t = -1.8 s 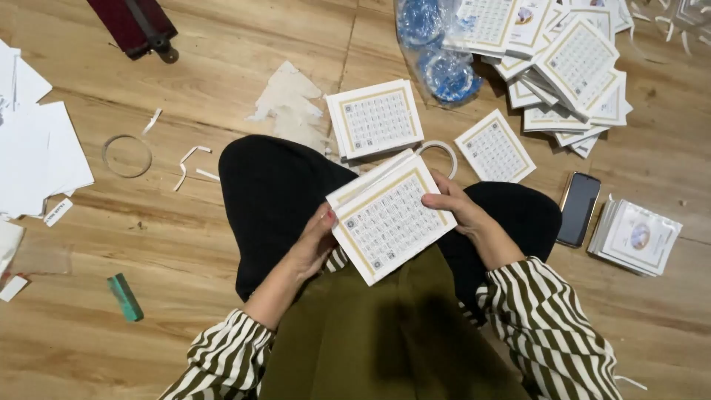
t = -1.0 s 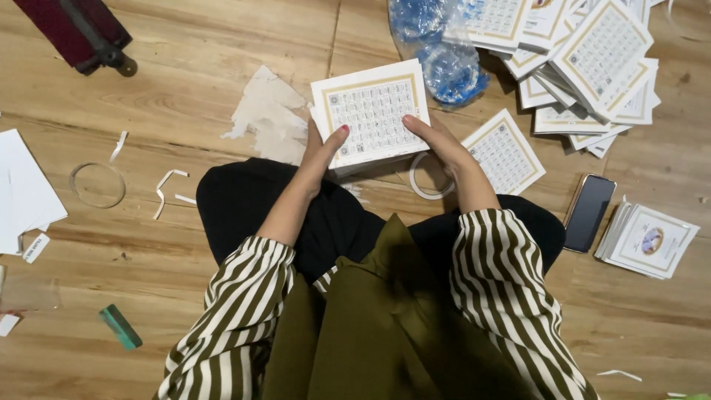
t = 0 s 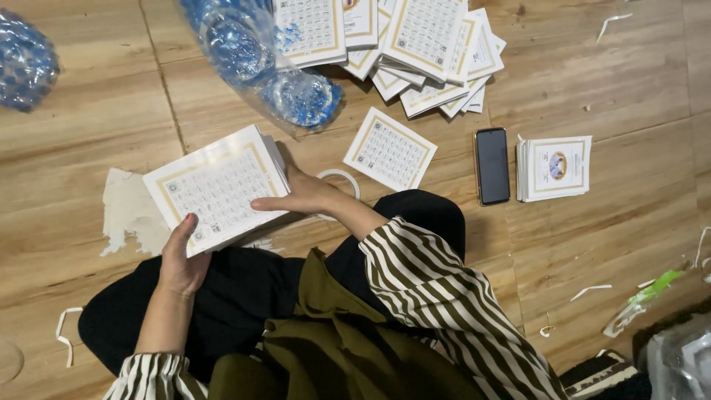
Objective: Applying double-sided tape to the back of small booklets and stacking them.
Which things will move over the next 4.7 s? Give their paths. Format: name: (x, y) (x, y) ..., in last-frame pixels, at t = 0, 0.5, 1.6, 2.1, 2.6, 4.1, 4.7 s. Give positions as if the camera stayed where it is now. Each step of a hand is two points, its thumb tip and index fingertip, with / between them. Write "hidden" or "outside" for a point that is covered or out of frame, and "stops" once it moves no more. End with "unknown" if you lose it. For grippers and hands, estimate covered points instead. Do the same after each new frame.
stack of white booklets: (217, 190) (217, 188) (219, 185) (221, 188) (214, 189) (223, 176) (216, 191)
gold-bordered white booklet: (435, 93) (435, 93) (435, 93) (446, 88) (468, 82) (376, 42) (376, 42)
gold-bordered white booklet: hidden hidden hidden hidden hidden (488, 49) (460, 13)
left hand: (185, 215)/(199, 199) (184, 216)/(201, 199) (180, 207)/(200, 196) (179, 207)/(199, 199) (176, 208)/(192, 198) (184, 196)/(201, 187) (182, 219)/(198, 202)
right hand: (245, 204)/(277, 171) (237, 201)/(278, 169) (402, 101)/(413, 109) (419, 103)/(425, 105) (516, 89)/(523, 86) (537, 49)/(541, 58) (517, 21)/(506, 15)

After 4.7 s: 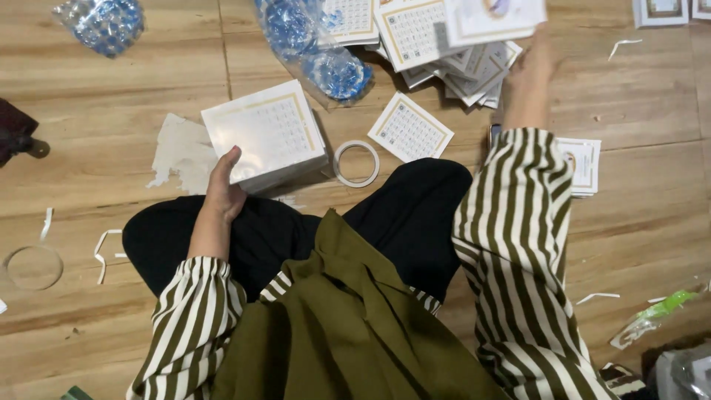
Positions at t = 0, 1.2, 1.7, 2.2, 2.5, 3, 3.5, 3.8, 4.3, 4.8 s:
roll of white double-sided tape: (355, 163) (343, 174) (321, 181) (323, 185) (312, 186) (313, 187) (310, 187) (312, 186) (368, 148) (379, 157)
gold-bordered white booklet: (495, 13) (451, 42) stops
left hand: (233, 152)/(244, 147) (317, 173)/(314, 151) (292, 172)/(291, 173) (239, 163)/(234, 158) (257, 172)/(250, 163) (257, 176)/(251, 165) stops
right hand: (545, 24)/(535, 21) (339, 162)/(331, 149) (306, 171)/(303, 164) (290, 171)/(293, 170) (272, 170)/(276, 170) (271, 170)/(275, 173) (269, 172)/(274, 173) (269, 171)/(275, 173) (327, 144)/(329, 136) (344, 142)/(348, 134)

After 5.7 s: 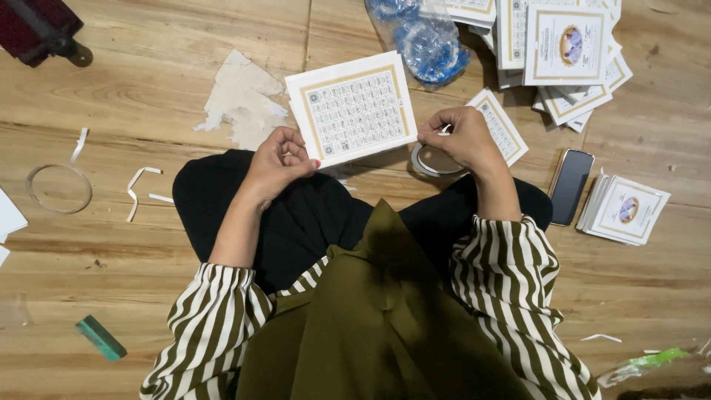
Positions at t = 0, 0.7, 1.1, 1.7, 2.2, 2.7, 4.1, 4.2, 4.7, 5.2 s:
roll of white double-sided tape: (438, 159) (432, 154) (432, 146) (473, 128) (453, 155) (435, 152) (437, 117) (437, 120) (468, 160) (354, 159)
gold-bordered white booklet: (352, 109) (352, 109) (352, 109) (352, 109) (356, 103) (356, 105) (356, 131) (356, 131) (356, 131) (368, 137)
left hand: (316, 164)/(301, 145) (318, 164)/(281, 120) (401, 174)/(419, 130) (396, 174)/(418, 131) (368, 150)/(384, 111) (369, 130)/(382, 103) unknown
right hand: (423, 141)/(426, 134) (418, 139)/(421, 132) (416, 136)/(419, 130) (428, 126)/(430, 129) (436, 132)/(458, 105) (398, 155)/(406, 144) (433, 117)/(429, 105) (437, 117)/(433, 107) (466, 120)/(465, 120) (340, 125)/(344, 125)

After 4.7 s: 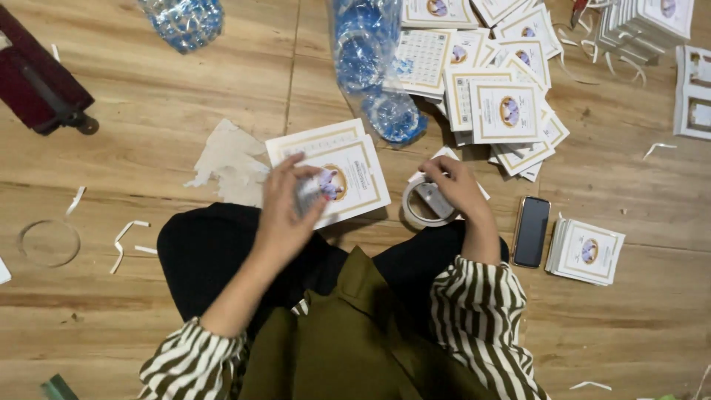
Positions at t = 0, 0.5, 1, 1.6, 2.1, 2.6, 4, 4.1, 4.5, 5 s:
roll of white double-sided tape: (430, 203) (329, 199) (314, 192) (310, 190) (365, 157) (402, 160) (402, 162) (401, 162) (403, 164) (412, 161)
left hand: (332, 203)/(322, 174) (290, 164)/(281, 146) (283, 169)/(279, 153) (282, 167)/(273, 148) (285, 166)/(274, 148) (284, 165)/(271, 148) (280, 166)/(269, 148) (280, 166)/(269, 149) (280, 166)/(267, 147) (363, 173)/(335, 134)
right hand: (425, 169)/(426, 170) (317, 171)/(321, 172) (296, 165)/(298, 162) (293, 164)/(295, 160) (340, 149)/(343, 142) (374, 142)/(377, 139) (374, 143)/(376, 137) (373, 143)/(375, 137) (373, 140)/(376, 137) (382, 133)/(389, 133)

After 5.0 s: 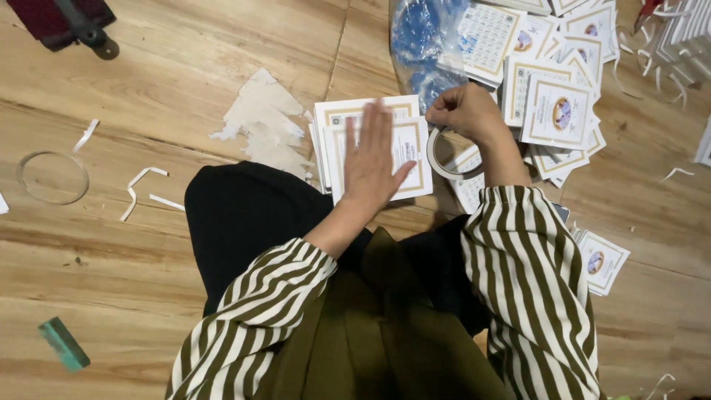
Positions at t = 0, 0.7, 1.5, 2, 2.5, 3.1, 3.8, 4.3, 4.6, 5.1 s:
roll of white double-sided tape: (457, 151) (494, 111) (467, 171) (470, 168) (370, 200) (354, 195) (353, 196) (380, 185) (438, 170) (438, 188)
gold-bordered white booklet: (379, 159) (381, 152) (384, 153) (181, 58) (194, 101) stops
left hand: (410, 159)/(386, 113) (448, 158)/(434, 104) (395, 175)/(417, 160) (226, 98)/(225, 64) (322, 164)/(314, 154) (317, 171)/(318, 157) (318, 174)/(316, 158) (318, 173)/(316, 161) (315, 173)/(312, 160) (313, 172)/(309, 160)
right hand: (430, 117)/(436, 118) (454, 103)/(453, 102) (456, 146)/(475, 127) (469, 157)/(473, 143) (364, 175)/(361, 179) (333, 172)/(335, 177) (331, 171)/(334, 178) (354, 173)/(363, 170) (414, 163)/(420, 153) (416, 163)/(419, 152)

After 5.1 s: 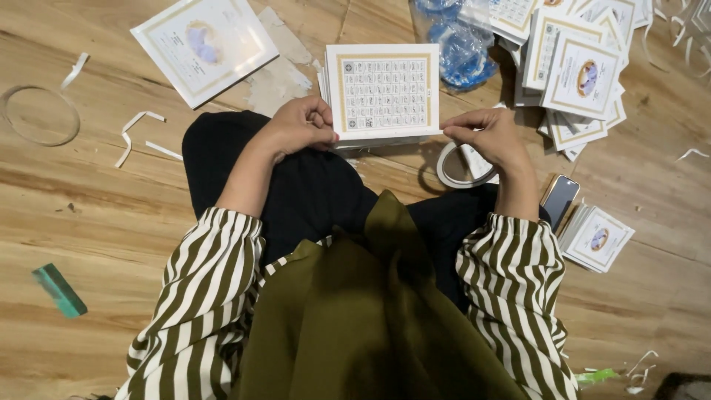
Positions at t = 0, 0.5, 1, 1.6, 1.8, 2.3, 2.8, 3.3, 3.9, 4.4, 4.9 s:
roll of white double-sided tape: (465, 164) (462, 161) (459, 160) (458, 159) (458, 159) (455, 150) (463, 140) (492, 129) (481, 153) (499, 170) (373, 139)
gold-bordered white booklet: (384, 91) (384, 91) (384, 91) (384, 91) (384, 91) (384, 91) (384, 91) (386, 78) (388, 131) (389, 120) (378, 131)
left hand: (332, 138)/(328, 124) (331, 139)/(327, 124) (331, 140)/(327, 124) (331, 139)/(328, 124) (331, 139)/(328, 123) (385, 142)/(378, 93) (379, 171)/(355, 119) (429, 159)/(451, 114) (388, 157)/(400, 147) (370, 105)/(364, 32) (340, 119)/(324, 88)
right hand: (444, 135)/(448, 123) (444, 132)/(447, 124) (444, 134)/(446, 123) (443, 132)/(445, 124) (443, 132)/(445, 124) (442, 127)/(445, 121) (450, 127)/(450, 122) (462, 112)/(463, 116) (470, 129)/(509, 97) (497, 140)/(496, 136) (353, 107)/(357, 108)

